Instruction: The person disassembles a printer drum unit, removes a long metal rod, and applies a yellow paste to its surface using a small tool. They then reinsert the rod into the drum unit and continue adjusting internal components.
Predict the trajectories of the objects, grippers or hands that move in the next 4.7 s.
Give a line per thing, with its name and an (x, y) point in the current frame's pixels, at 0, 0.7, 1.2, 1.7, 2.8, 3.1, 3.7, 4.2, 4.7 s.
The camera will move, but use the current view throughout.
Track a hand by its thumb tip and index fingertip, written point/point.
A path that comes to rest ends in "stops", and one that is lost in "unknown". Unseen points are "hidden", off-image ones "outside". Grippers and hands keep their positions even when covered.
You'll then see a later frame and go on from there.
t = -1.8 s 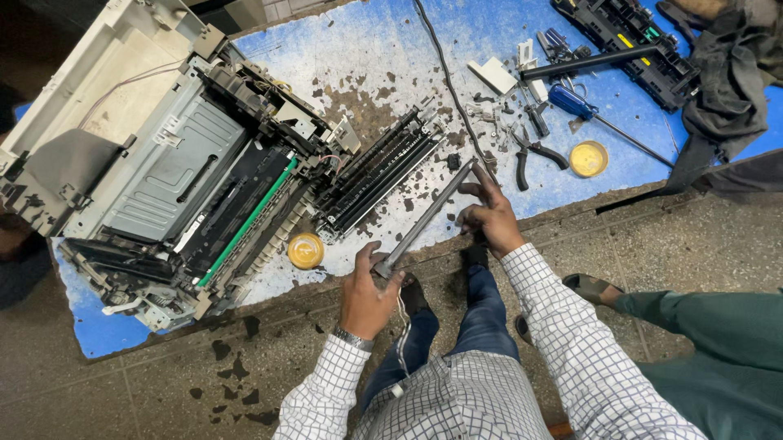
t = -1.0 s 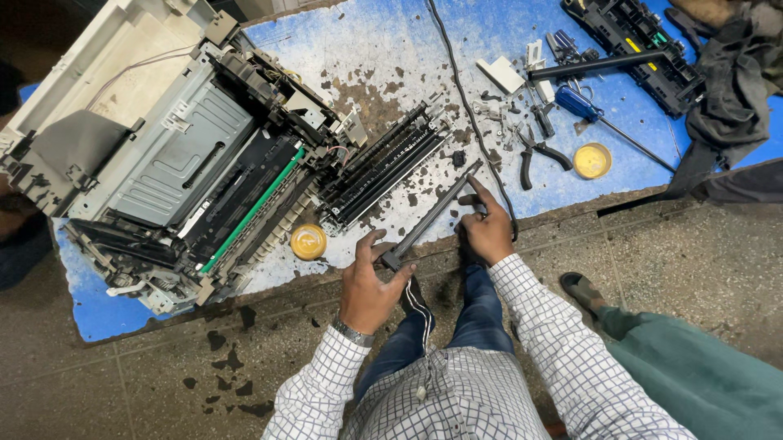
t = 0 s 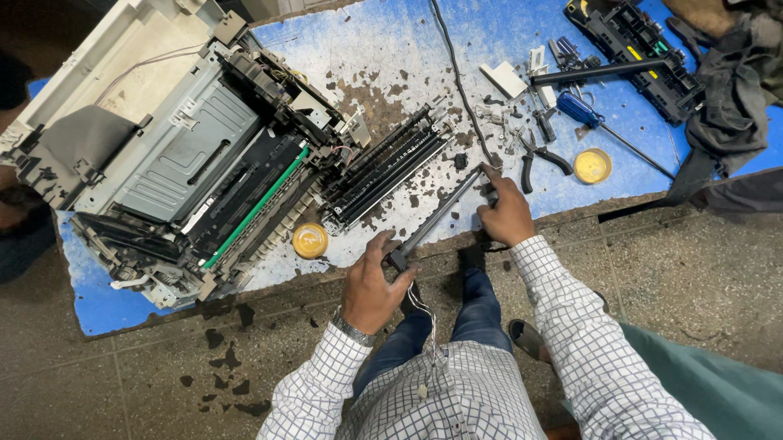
small yellow paste jar: (310, 241) (310, 241) (310, 241) (310, 241) (310, 241) (310, 241) (310, 241) (302, 247) (318, 268)
left hand: (415, 270)/(386, 227) (413, 268)/(386, 227) (414, 269)/(379, 227) (412, 269)/(379, 226) (407, 266)/(374, 223) (403, 261)/(370, 223) (374, 254)/(347, 238) (334, 252)/(289, 237) (350, 276)/(325, 245)
right hand: (484, 209)/(488, 167) (447, 263)/(433, 223) (444, 268)/(440, 219) (437, 272)/(422, 227) (430, 270)/(421, 224) (432, 279)/(417, 243) (458, 269)/(453, 235) (406, 274)/(386, 243) (378, 282)/(344, 256)

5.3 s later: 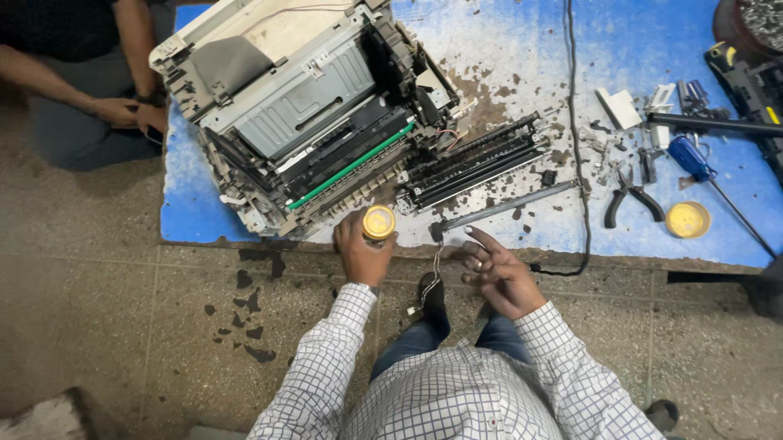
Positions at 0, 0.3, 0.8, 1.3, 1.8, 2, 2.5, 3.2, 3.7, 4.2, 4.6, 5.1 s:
long gray metal rod with white wires: (504, 207) (504, 207) (514, 213) (523, 211) (524, 213) (523, 207) (520, 203) (522, 205) (516, 206) (508, 203) stops
left hand: (395, 236)/(366, 209) (442, 248)/(424, 218) (468, 252)/(459, 227) (484, 251)/(470, 222) (482, 253)/(471, 221) (481, 251)/(470, 219) (477, 247)/(465, 213) (483, 250)/(466, 213) (479, 252)/(458, 215) (461, 242)/(446, 216) (438, 231)/(425, 214) (402, 229)/(358, 202)
right hand: (486, 273)/(471, 231) (535, 265)/(541, 224) (549, 242)/(564, 192) (540, 250)/(548, 200) (556, 238)/(571, 188) (536, 252)/(539, 204) (518, 252)/(520, 201) (494, 268)/(494, 217) (541, 245)/(558, 195) (549, 251)/(551, 216) (539, 241)/(543, 217) (536, 234)/(543, 221)

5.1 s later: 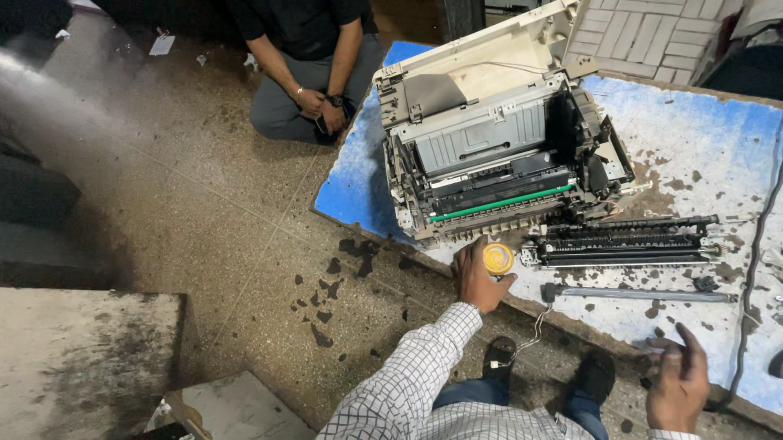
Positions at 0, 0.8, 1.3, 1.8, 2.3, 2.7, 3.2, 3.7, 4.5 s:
long gray metal rod with white wires: (640, 295) (640, 295) (640, 295) (640, 295) (645, 304) (652, 308) stops
small yellow paste jar: (497, 259) (544, 288) (534, 281) (509, 263) stops
left hand: (514, 281)/(481, 239) (548, 307)/(544, 258) (543, 304)/(523, 254) (549, 306)/(538, 272) (579, 319)/(578, 284) (584, 321)/(580, 280) (580, 322)/(581, 278) (585, 323)/(583, 277) (589, 320)/(581, 278)
right hand: (665, 347)/(678, 338) (563, 341)/(560, 291) (609, 362)/(615, 307) (709, 360)/(736, 324) (703, 348)/(740, 304) (704, 356)/(723, 322) (698, 355)/(714, 311) (646, 362)/(670, 313) (686, 366)/(712, 322)

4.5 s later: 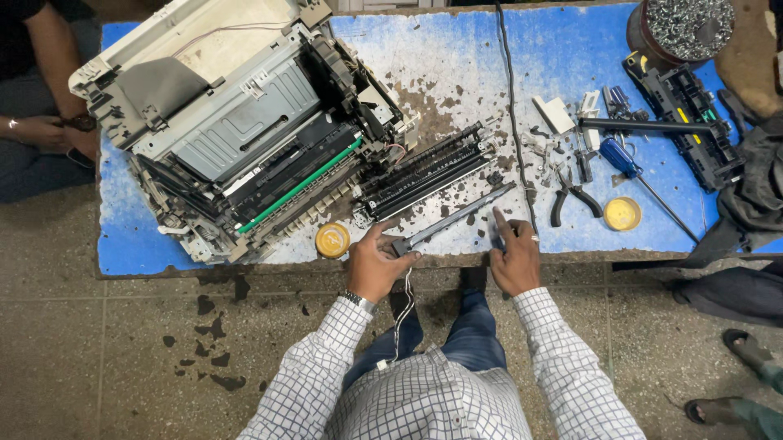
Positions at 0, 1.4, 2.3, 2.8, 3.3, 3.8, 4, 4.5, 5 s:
small yellow paste jar: (332, 240) (332, 240) (332, 240) (332, 240) (332, 240) (327, 236) (392, 245) (567, 231) (658, 193)
yellow jar lid: (621, 214) (621, 214) (621, 214) (621, 214) (621, 214) (619, 213) (611, 220) (595, 230) (673, 192)
left hand: (416, 254)/(396, 219) (397, 256)/(378, 232) (405, 252)/(396, 233) (410, 254)/(399, 234) (362, 248)/(335, 231) (346, 246)/(311, 223) (407, 259)/(379, 225) (563, 260)/(563, 189) (645, 225)/(634, 172)
right hand: (497, 245)/(498, 203) (509, 263)/(476, 236) (451, 266)/(448, 217) (463, 286)/(456, 251) (604, 220)/(662, 193) (597, 218)/(641, 189) (579, 228)/(623, 192) (573, 261)/(582, 190) (653, 223)/(650, 162)

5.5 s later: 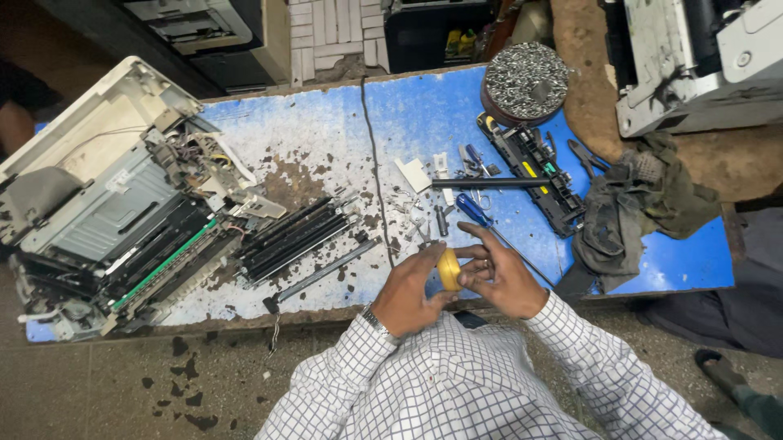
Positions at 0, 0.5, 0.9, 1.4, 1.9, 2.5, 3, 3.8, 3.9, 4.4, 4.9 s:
long gray metal rod with white wires: (321, 274) (321, 274) (321, 274) (330, 272) (306, 281) (306, 281) (306, 281) (306, 281) (306, 281) (306, 281) (299, 292)
small yellow paste jar: (445, 270) (585, 177) (583, 155) stops
yellow jar lid: (453, 269) (589, 171) (587, 152) stops
black tube sleeve: (491, 183) (491, 183) (477, 187) (464, 191) (461, 230) (401, 281) (327, 259) (352, 251) (354, 256) (456, 171) (411, 266)
left hand: (453, 295)/(441, 243) (428, 253)/(418, 220) (385, 247)/(382, 227) (300, 308)/(284, 295) (338, 289)/(324, 272) (383, 293)/(377, 271) (247, 244)/(261, 241) (208, 248)/(241, 239) (278, 255)/(293, 240) (285, 328)/(259, 305) (288, 312)/(282, 299)
right hand: (461, 278)/(461, 226) (563, 184)/(600, 141) (514, 189)/(517, 160) (486, 200)/(477, 175) (474, 247)/(463, 219) (418, 288)/(392, 270) (385, 295)/(373, 261) (374, 288)/(376, 284) (379, 283)/(376, 275) (470, 229)/(459, 206) (409, 267)/(403, 257)

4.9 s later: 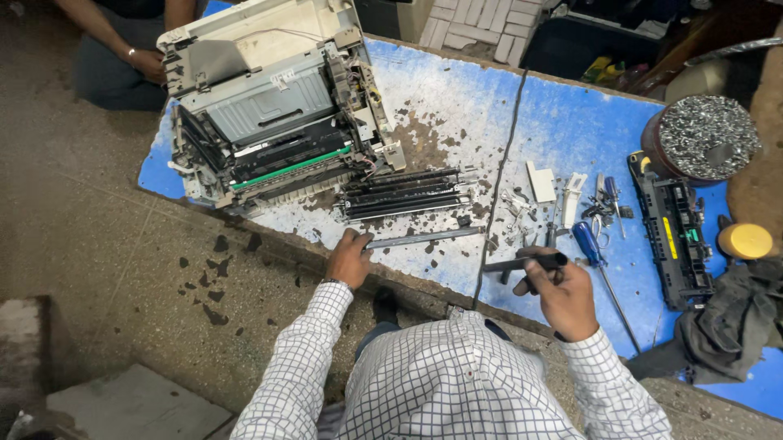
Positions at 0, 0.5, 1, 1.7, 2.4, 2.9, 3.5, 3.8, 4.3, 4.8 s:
long gray metal rod with white wires: (422, 238) (363, 259) (260, 274) (275, 283) (264, 295) (257, 292) (232, 263) (224, 259) (197, 264) (212, 283)
black tube sleeve: (526, 264) (568, 241) (484, 217) (460, 202) (458, 204) (455, 204) (454, 202) (454, 204) (424, 233) (415, 235)
left hand: (371, 252)/(370, 237) (312, 282)/(313, 268) (198, 309)/(201, 280) (205, 318)/(205, 293) (202, 324)/(198, 299) (202, 323)/(199, 296) (188, 314)/(181, 292) (182, 313)/(177, 291) (164, 318)/(156, 293) (182, 324)/(171, 299)
right hand: (530, 264)/(525, 253) (545, 247)/(545, 233) (475, 225)/(472, 205) (463, 204)/(443, 188) (463, 207)/(441, 188) (460, 209)/(438, 189) (456, 211)/(437, 192) (455, 210)/(436, 194) (416, 244)/(415, 220) (404, 247)/(404, 253)

